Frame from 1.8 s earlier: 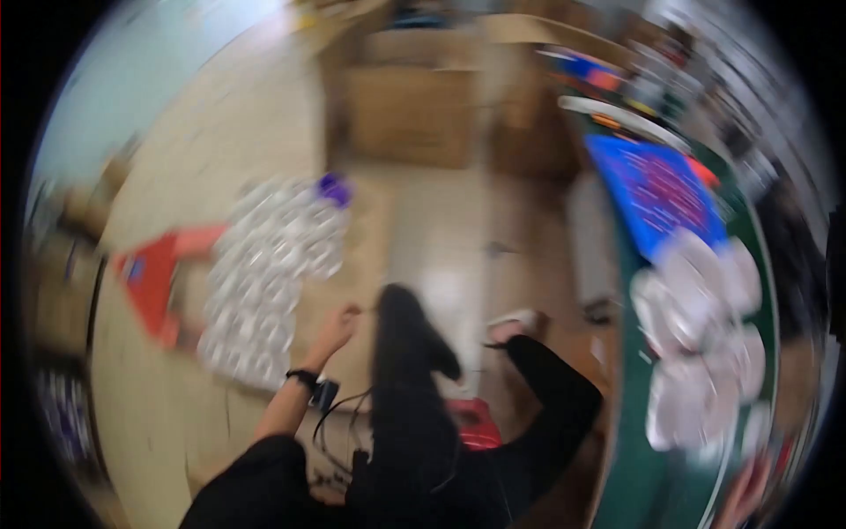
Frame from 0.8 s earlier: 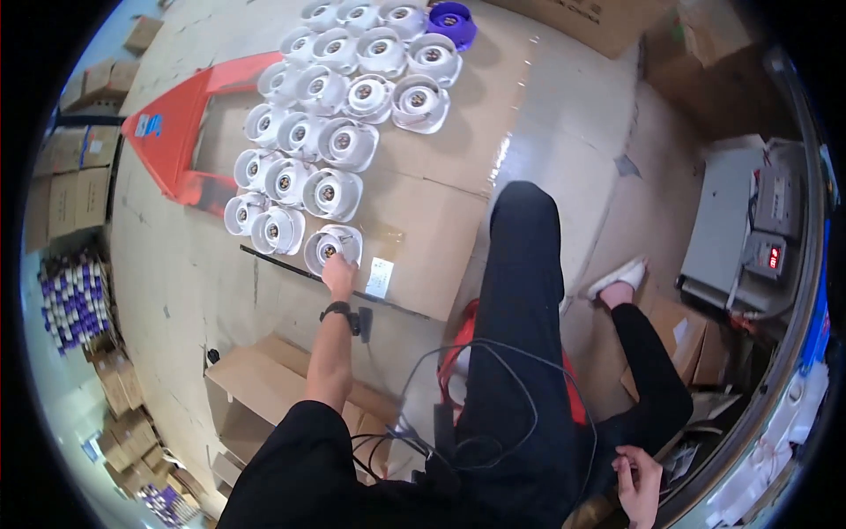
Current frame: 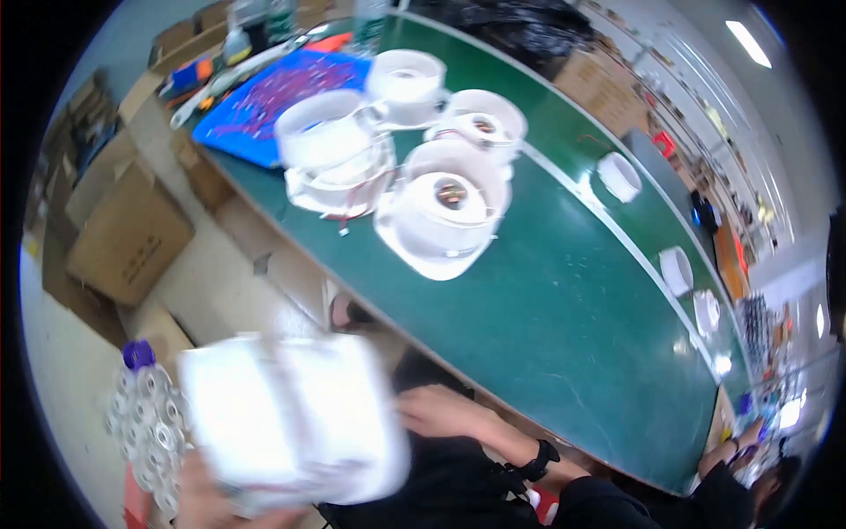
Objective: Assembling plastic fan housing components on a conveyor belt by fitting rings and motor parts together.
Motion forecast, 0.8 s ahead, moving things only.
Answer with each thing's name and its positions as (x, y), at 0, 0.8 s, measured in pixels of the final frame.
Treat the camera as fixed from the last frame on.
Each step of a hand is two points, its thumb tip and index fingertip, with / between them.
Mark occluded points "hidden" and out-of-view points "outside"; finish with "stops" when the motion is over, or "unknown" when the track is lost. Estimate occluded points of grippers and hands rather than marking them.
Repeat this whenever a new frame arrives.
left hand: (279, 511)/(275, 486) (562, 169)/(553, 159)
right hand: (398, 416)/(390, 408) (326, 340)/(322, 344)

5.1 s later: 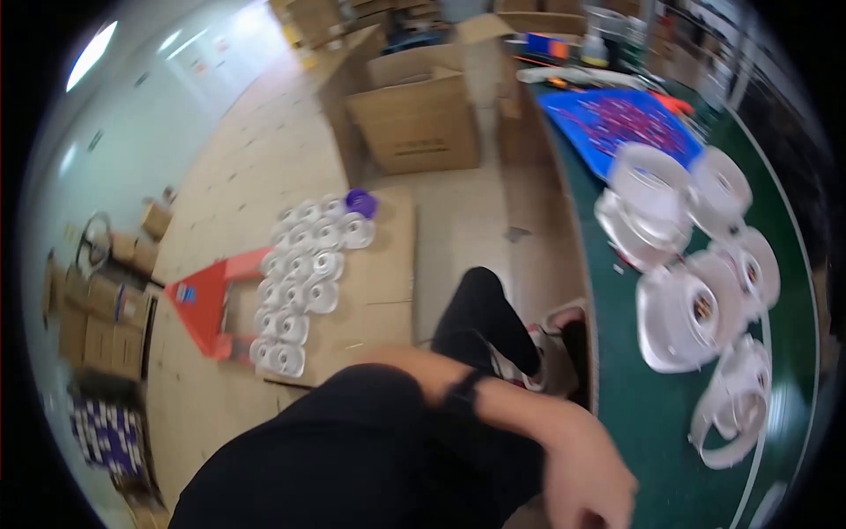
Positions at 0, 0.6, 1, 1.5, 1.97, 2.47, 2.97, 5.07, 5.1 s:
white fan housing with ring: (287, 360) (287, 360) (305, 360) (306, 359) (360, 351) (341, 307) (528, 408) hidden hidden
white fan housing with ring: (321, 296) (321, 296) (321, 296) (345, 294) (376, 291) (406, 232) (429, 155) hidden hidden
left hand: outside (336, 380)/(329, 374) (324, 376)/(314, 375) (324, 374)/(320, 377) (383, 371)/(380, 372) (362, 327)/(357, 324) (466, 406)/(489, 376) outside outside
right hand: outside (546, 429)/(550, 433) (443, 250)/(449, 250) (363, 304)/(361, 306) (394, 298)/(395, 298) (409, 251)/(413, 246) (363, 259)/(400, 203) unknown

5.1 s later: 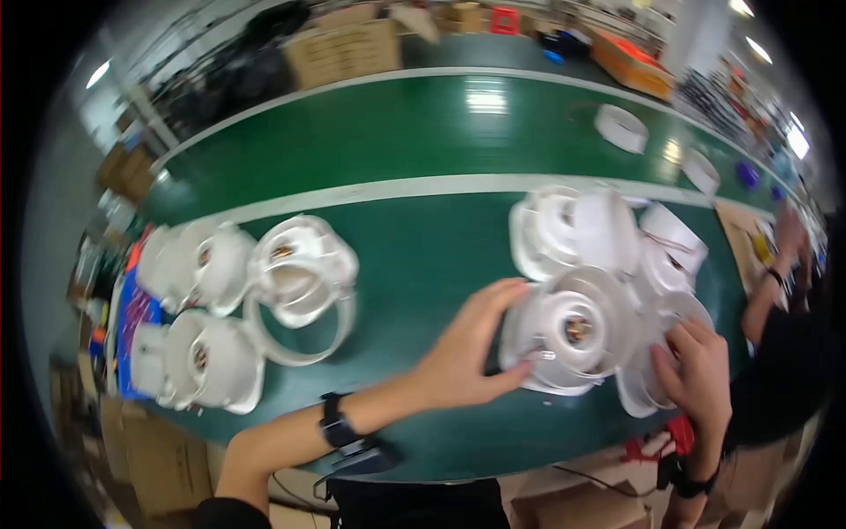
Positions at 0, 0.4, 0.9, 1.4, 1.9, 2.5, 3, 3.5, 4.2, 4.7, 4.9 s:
white fan motor base: (303, 266) (303, 266) (303, 266) (303, 266) (303, 266) (303, 266) (324, 295) (333, 313) (380, 339) (390, 348) (384, 346)
white plastic ring with wire: (299, 317) (299, 317) (286, 337) (241, 297) (362, 357) (412, 316) (425, 284) (429, 299) (436, 281) stops
left hand: (526, 365)/(526, 287) (501, 407)/(521, 356) (317, 373)/(312, 363) (217, 275)/(230, 289) (403, 405)/(409, 382) (339, 320)/(286, 242) (342, 336)/(273, 250) (271, 308)/(292, 282) (311, 321)/(349, 307) (319, 327)/(351, 309) (318, 333)/(343, 308)
right hand: (660, 350)/(678, 354) (696, 350)/(707, 344) (428, 379)/(421, 316) (404, 358)/(388, 323) (430, 315)/(414, 288) (432, 361)/(422, 345) (421, 351)/(390, 312) (422, 335)/(409, 316) (400, 380)/(395, 370) (404, 387)/(413, 387) (403, 409)/(403, 396)

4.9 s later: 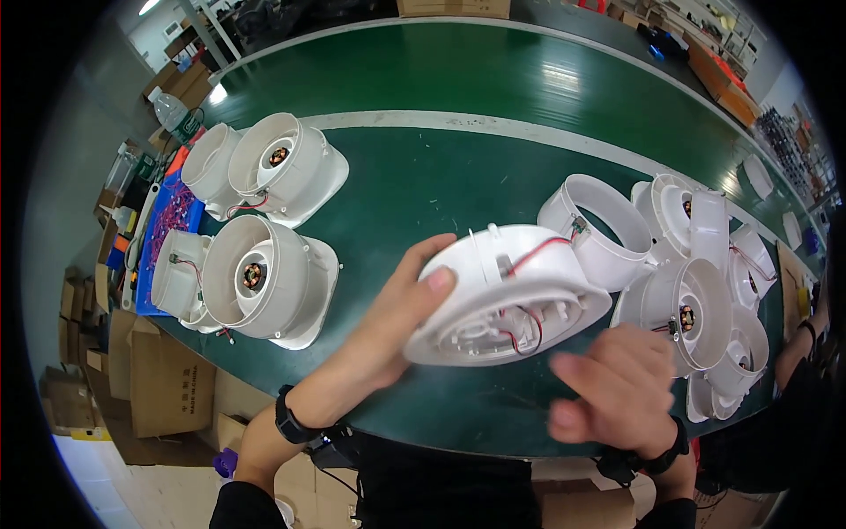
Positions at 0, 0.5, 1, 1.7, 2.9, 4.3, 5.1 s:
white fan motor base: (505, 296) (463, 304) (428, 264) (492, 297) (452, 280) (519, 307) (587, 356)
left hand: (449, 264)/(453, 243) (464, 366)/(387, 194) (450, 323)/(358, 189) (354, 285)/(441, 230) (470, 344)/(429, 218) (416, 386)/(407, 319) (537, 409)/(580, 358)
right hand: (539, 374)/(553, 358) (551, 348)/(545, 323) (566, 351)/(582, 331) (530, 370)/(551, 241) (506, 342)/(535, 242) (567, 270)/(534, 220) (604, 250)/(565, 294)

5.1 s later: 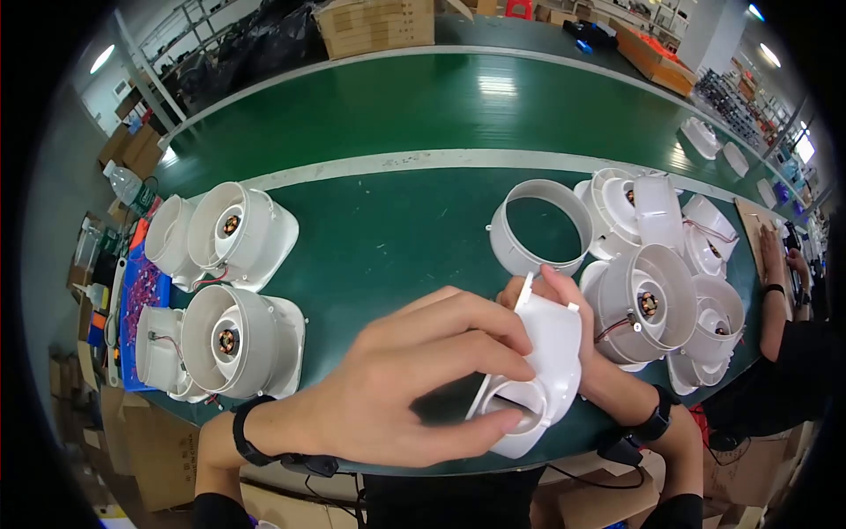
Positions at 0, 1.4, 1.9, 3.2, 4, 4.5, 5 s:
white fan motor base: (531, 368) (507, 359) (498, 341) (608, 233) (509, 192) (494, 170) (515, 173)
left hand: (501, 422)/(528, 370) (465, 355)/(449, 322) (471, 383)/(463, 315) (454, 201)/(469, 144) (372, 129)/(361, 154) (344, 106)/(339, 140) (312, 131)/(353, 101)
right hand: (546, 259)/(515, 309) (554, 273)/(512, 290) (574, 268)/(529, 274) (773, 208)/(707, 181) (648, 152)/(575, 126) (551, 228)/(563, 98) (685, 246)/(593, 98)

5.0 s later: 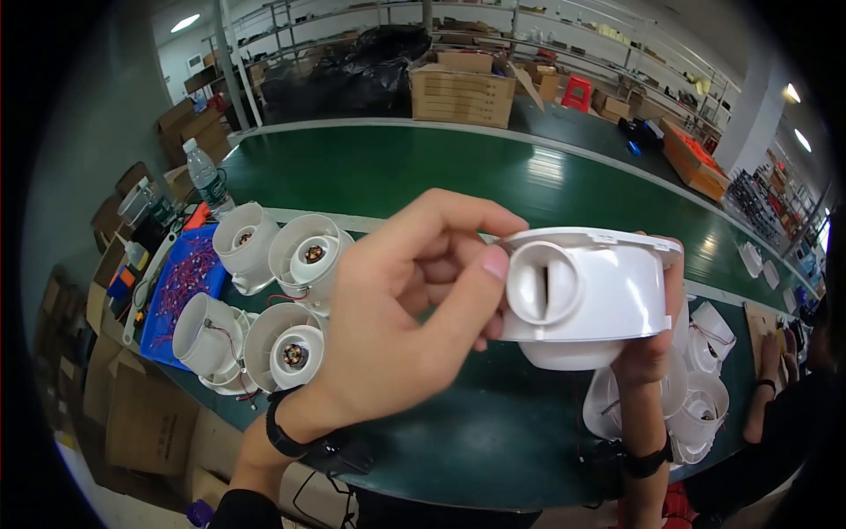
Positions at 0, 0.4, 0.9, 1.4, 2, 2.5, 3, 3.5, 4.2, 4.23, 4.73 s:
white fan motor base: (584, 296) (597, 292) (571, 302) (596, 268) (563, 293) (570, 272) (545, 302) (477, 202) (477, 187) (480, 187) (500, 190)
white plastic ring with wire: (573, 320) (573, 320) (573, 320) (573, 320) (573, 320) (573, 320) (567, 320) (560, 320) (566, 320) (565, 320) (522, 271)
left hand: (493, 251)/(508, 231) (512, 272)/(509, 232) (446, 245)/(456, 241) (468, 241)/(467, 233) (471, 255)/(465, 261) (457, 277)/(505, 182) (511, 276)/(499, 214) (444, 198)/(435, 195) (448, 199)/(429, 177) (461, 207)/(446, 182) (486, 248)/(488, 236)
right hand: (666, 348)/(636, 234) (670, 346)/(658, 242) (543, 377)/(634, 284) (665, 320)/(663, 229) (528, 359)/(615, 311) (633, 277)/(623, 225) (611, 230)/(558, 245) (569, 318)/(572, 307) (527, 362)/(525, 360) (526, 361)/(525, 358) (530, 343)/(539, 323)

